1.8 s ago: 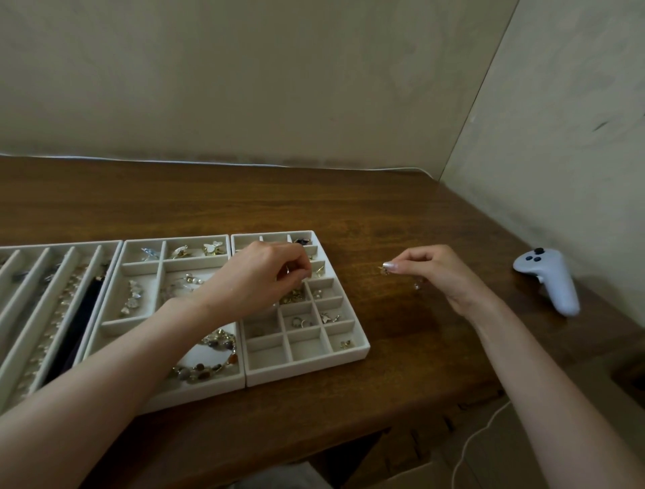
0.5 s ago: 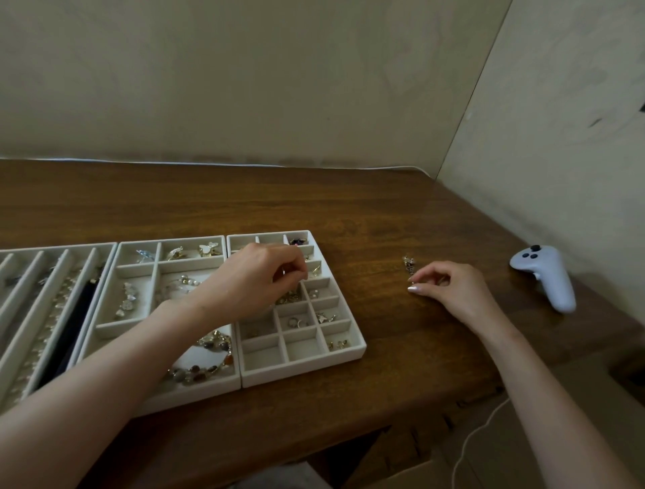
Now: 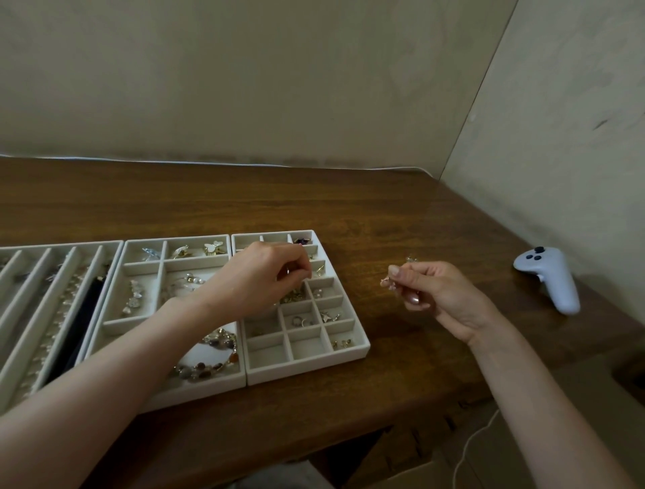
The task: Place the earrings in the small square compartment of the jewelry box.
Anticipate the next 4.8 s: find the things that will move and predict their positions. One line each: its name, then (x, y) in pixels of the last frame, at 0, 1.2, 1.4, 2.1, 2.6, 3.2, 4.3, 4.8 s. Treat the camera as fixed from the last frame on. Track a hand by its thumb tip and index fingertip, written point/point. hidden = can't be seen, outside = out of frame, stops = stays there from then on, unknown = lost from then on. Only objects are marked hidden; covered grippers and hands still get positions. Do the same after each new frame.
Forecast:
pearl and gold earring: (387, 283) (302, 349) stops
pearl and gold earring: (411, 262) (411, 262) (411, 262) (412, 267) (390, 243) (310, 339) (313, 347) (313, 347)
dark silver earring: hidden (417, 272) (417, 272) (417, 272) (415, 271) (413, 270) (261, 358) (261, 358)
dark silver earring: hidden (424, 274) (424, 274) (424, 274) (424, 274) (424, 274) (424, 274) (404, 282)
left hand: (309, 271)/(314, 271) (343, 266)/(346, 265) (373, 259)/(375, 256) (411, 261)/(415, 258) (391, 236)/(389, 236) (320, 330)/(321, 327) (267, 241)/(274, 243) (266, 241)/(273, 241)
right hand: (390, 273)/(383, 287) (434, 255)/(428, 252) (427, 259)/(425, 255) (428, 250)/(424, 254) (411, 267)/(414, 262) (410, 270)/(410, 265) (407, 283)/(410, 264) (400, 282)/(402, 279)

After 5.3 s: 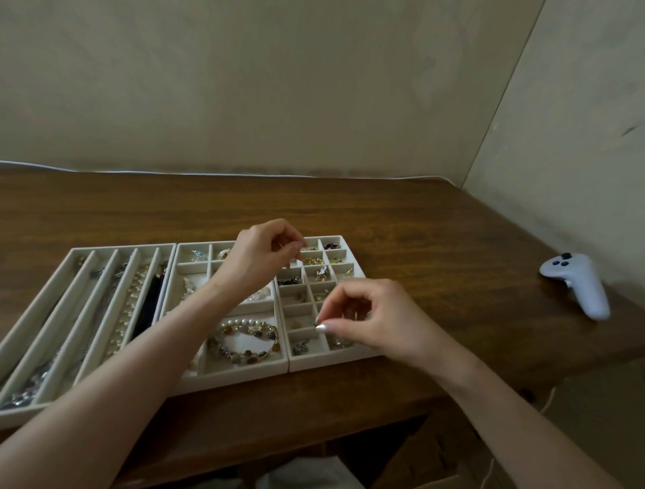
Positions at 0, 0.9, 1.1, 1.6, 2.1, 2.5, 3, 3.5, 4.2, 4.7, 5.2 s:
dark silver earring: (319, 324) (314, 351) (314, 351) (314, 351) hidden hidden hidden hidden hidden hidden hidden
left hand: (302, 241)/(307, 241) (261, 213)/(269, 213) (255, 207)/(264, 210) (277, 220)/(277, 222) (284, 243)/(286, 241) (261, 247)/(290, 252) (260, 245)/(285, 253) (253, 246)/(285, 265) (260, 248)/(290, 266) (257, 248)/(284, 265) (253, 232)/(278, 246)
right hand: (317, 328)/(317, 319) (320, 221)/(318, 222) (314, 221)/(313, 223) (325, 234)/(320, 236) (328, 242)/(322, 245) (311, 243)/(290, 256) (307, 245)/(284, 255) (304, 251)/(292, 272) (304, 256)/(291, 274) (279, 265)/(281, 261) (279, 263)/(279, 265)

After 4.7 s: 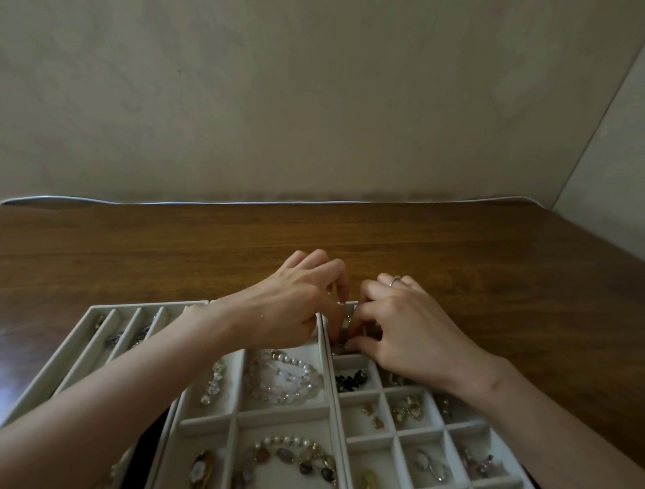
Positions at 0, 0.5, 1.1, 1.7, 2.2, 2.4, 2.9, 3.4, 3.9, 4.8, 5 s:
oval cameo earring: (371, 319) (371, 319) (371, 319) (371, 319) (371, 319) (371, 319) (374, 311) (380, 288) (353, 276) (372, 287) (371, 287)
oval cameo earring: (383, 318) (383, 318) (383, 318) (383, 318) (383, 318) (383, 318) (380, 317) (376, 317) (373, 317) (397, 290) (404, 286)
left hand: (306, 313)/(342, 336) (301, 289)/(334, 307) (302, 285)/(334, 304) (304, 300)/(340, 320) (302, 312)/(344, 337) (313, 296)/(350, 310) (374, 313)/(375, 304) (393, 306)/(387, 275) (356, 271)/(360, 266) (374, 288)/(371, 279) (375, 287)/(371, 282)
right hand: (335, 338)/(337, 329) (335, 333)/(334, 335) (344, 327)/(340, 326) (360, 322)/(341, 336) (357, 325)/(340, 335) (394, 288)/(377, 297) (373, 307)/(373, 305) (376, 289)/(378, 290) (363, 310)/(354, 307) (395, 280)/(383, 286) (404, 278)/(388, 279)

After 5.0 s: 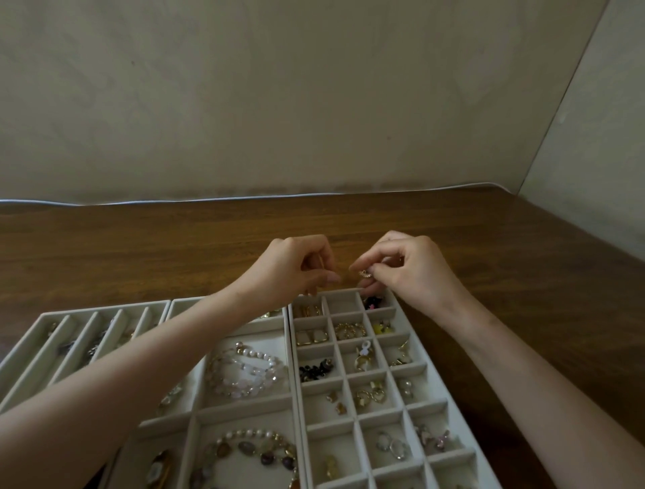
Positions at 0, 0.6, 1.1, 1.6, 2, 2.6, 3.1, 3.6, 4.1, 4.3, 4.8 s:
oval cameo earring: (334, 276) (337, 306) stops
oval cameo earring: (366, 273) (362, 273) (359, 280) (347, 301) stops
left hand: (340, 277)/(335, 271) (349, 291)/(359, 291) (350, 288)/(353, 280) (347, 286)/(347, 284) (343, 286)/(341, 281) (354, 293)/(342, 281) (350, 288)/(348, 276) (355, 287)/(355, 278) (359, 286)/(357, 277) (351, 289)/(357, 286) (351, 284)/(363, 283)
right hand: (367, 266)/(352, 268) (360, 273)/(357, 270) (357, 275)/(358, 274) (342, 298)/(347, 298) (345, 290)/(344, 294) (361, 275)/(348, 282) (372, 286)/(367, 287) (367, 288)/(355, 286) (366, 286)/(366, 285) (375, 287)/(370, 285) (373, 279)/(373, 281)

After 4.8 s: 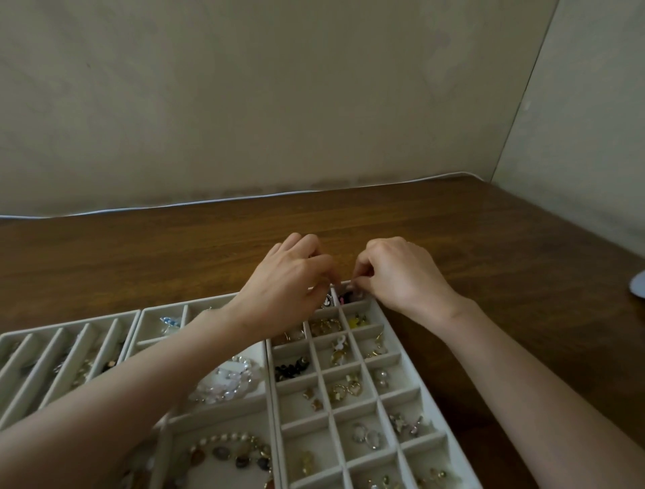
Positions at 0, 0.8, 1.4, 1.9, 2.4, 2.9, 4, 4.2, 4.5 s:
black and pink earring: (352, 292) (369, 268) (371, 267) (372, 259) (370, 262) (369, 258) (372, 255) (366, 255) (363, 261)
black and pink earring: (343, 298) (349, 297) (353, 297) (360, 283) (352, 293) (349, 292) (345, 299) stops
left hand: (325, 281)/(337, 279) (355, 293)/(363, 288) (356, 293)/(363, 290) (363, 281)/(362, 277) (353, 284)/(357, 282) (354, 283)/(362, 276) (346, 286)/(365, 292) stops
right hand: (347, 274)/(348, 276) (369, 255)/(368, 260) (372, 257)/(374, 256) (379, 251)/(372, 245) (376, 251)/(366, 246) (377, 246)/(366, 242) (376, 243)/(368, 239) (370, 251)/(361, 242) (367, 254)/(361, 249)

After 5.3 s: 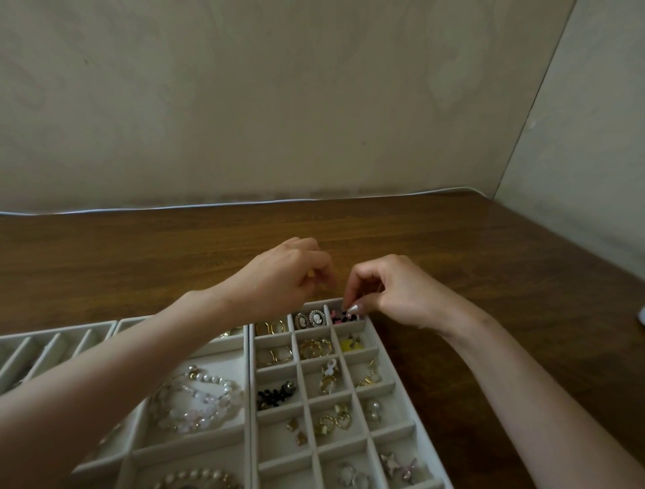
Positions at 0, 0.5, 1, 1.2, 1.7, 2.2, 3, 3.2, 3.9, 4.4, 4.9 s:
yellow earring: (354, 343) (354, 343) (354, 343) (354, 343) (354, 343) (355, 340) (374, 310) stops
yellow earring: (347, 345) (347, 345) (347, 345) (347, 345) (347, 345) (347, 345) (347, 345) (350, 338) (350, 322) (350, 336) (348, 343)
left hand: (318, 276)/(338, 280) (316, 295)/(348, 308) (320, 297)/(348, 310) (321, 296)/(350, 309) (319, 295)/(356, 307) (321, 296)/(353, 307) (357, 329)/(363, 322) (363, 339)/(374, 329) (357, 311)/(355, 304) (355, 332)/(356, 330) (360, 343)/(359, 339)
right hand: (350, 306)/(338, 305) (354, 304)/(337, 298) (347, 292)/(338, 295) (361, 284)/(343, 297) (360, 287)/(340, 296) (346, 330)/(348, 330) (371, 300)/(374, 301) (375, 300)/(376, 301) (374, 300)/(373, 300) (372, 300)/(371, 298) (369, 298)/(369, 297)

